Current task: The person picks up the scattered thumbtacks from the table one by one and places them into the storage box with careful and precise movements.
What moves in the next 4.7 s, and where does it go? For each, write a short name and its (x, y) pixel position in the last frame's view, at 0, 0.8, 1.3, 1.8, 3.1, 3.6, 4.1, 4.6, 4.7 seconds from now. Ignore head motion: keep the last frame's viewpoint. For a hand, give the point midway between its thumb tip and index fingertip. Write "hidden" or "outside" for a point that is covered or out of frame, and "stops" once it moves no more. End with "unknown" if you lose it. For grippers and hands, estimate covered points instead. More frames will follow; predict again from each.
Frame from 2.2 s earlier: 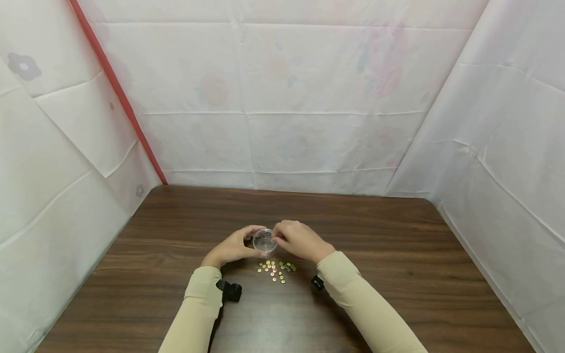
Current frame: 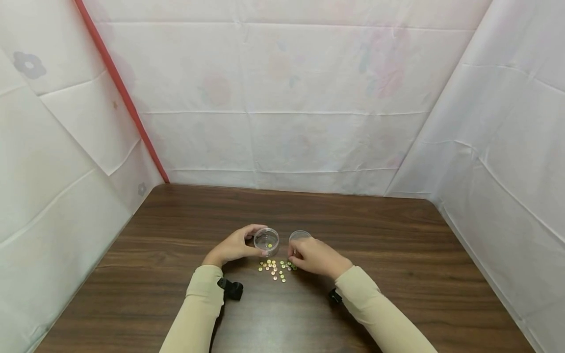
green thumbtack: hidden (294, 264) (294, 264) (295, 264) (277, 240) stops
right hand: (283, 259) (288, 268) (289, 268) (289, 266) (269, 241) (265, 239) (264, 238) (270, 237) (272, 239)

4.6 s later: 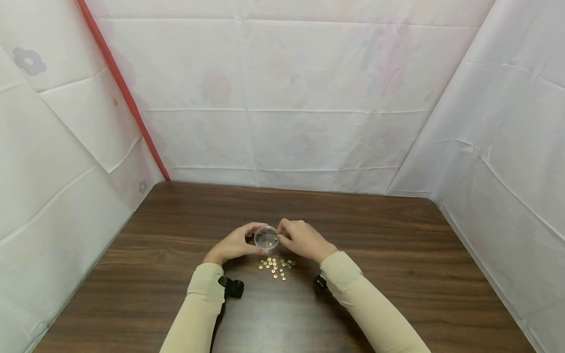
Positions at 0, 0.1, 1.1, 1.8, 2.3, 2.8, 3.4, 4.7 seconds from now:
yellow thumbtack: (293, 263) (293, 263) hidden (293, 262) (293, 262) (291, 258) (287, 246) (273, 235)
right hand: (270, 236) (272, 237) (284, 259) (286, 263) (287, 263) (285, 260) (280, 247) (266, 235)

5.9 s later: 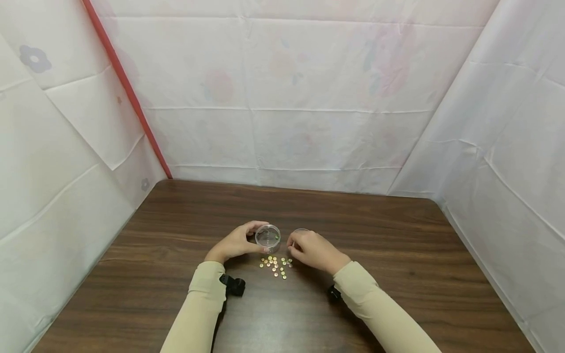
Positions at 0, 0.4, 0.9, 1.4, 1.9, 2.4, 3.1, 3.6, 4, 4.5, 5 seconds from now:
light green thumbtack: (290, 260) (290, 260) (290, 260) (291, 259) (291, 258) (288, 250) (282, 237) (277, 234) hidden hidden hidden
right hand: (281, 249) (283, 253) (282, 259) (283, 260) (284, 259) (281, 253) (274, 238) (269, 236) (267, 236) (269, 236) (275, 246)

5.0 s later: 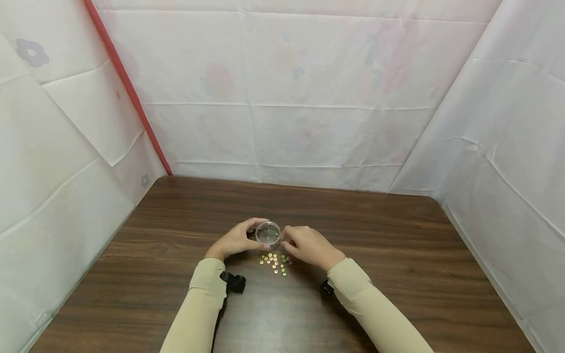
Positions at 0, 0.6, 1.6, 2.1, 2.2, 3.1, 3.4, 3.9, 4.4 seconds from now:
pale pink thumbtack: (290, 263) (290, 263) (290, 262) (290, 258) (289, 256) (282, 234) (278, 233) (276, 231) hidden
right hand: (274, 243) (282, 261) (284, 263) (282, 259) (281, 256) (275, 236) (270, 233) (268, 231) (272, 232)

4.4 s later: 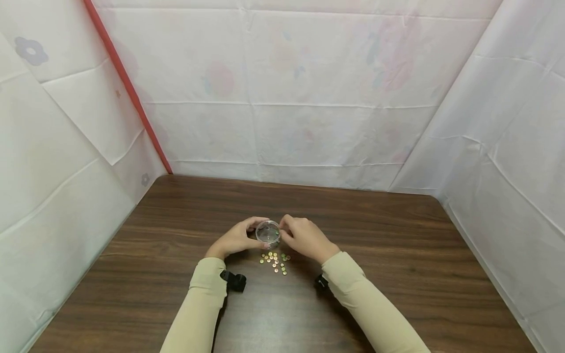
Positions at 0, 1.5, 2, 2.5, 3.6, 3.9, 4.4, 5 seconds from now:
yellow-green thumbtack: (288, 258) (288, 257) (288, 257) (288, 257) (285, 240) (282, 235) (277, 231) (274, 230)
right hand: (273, 231) (280, 257) (281, 257) (282, 257) (277, 240) (275, 235) (270, 231) (267, 230)

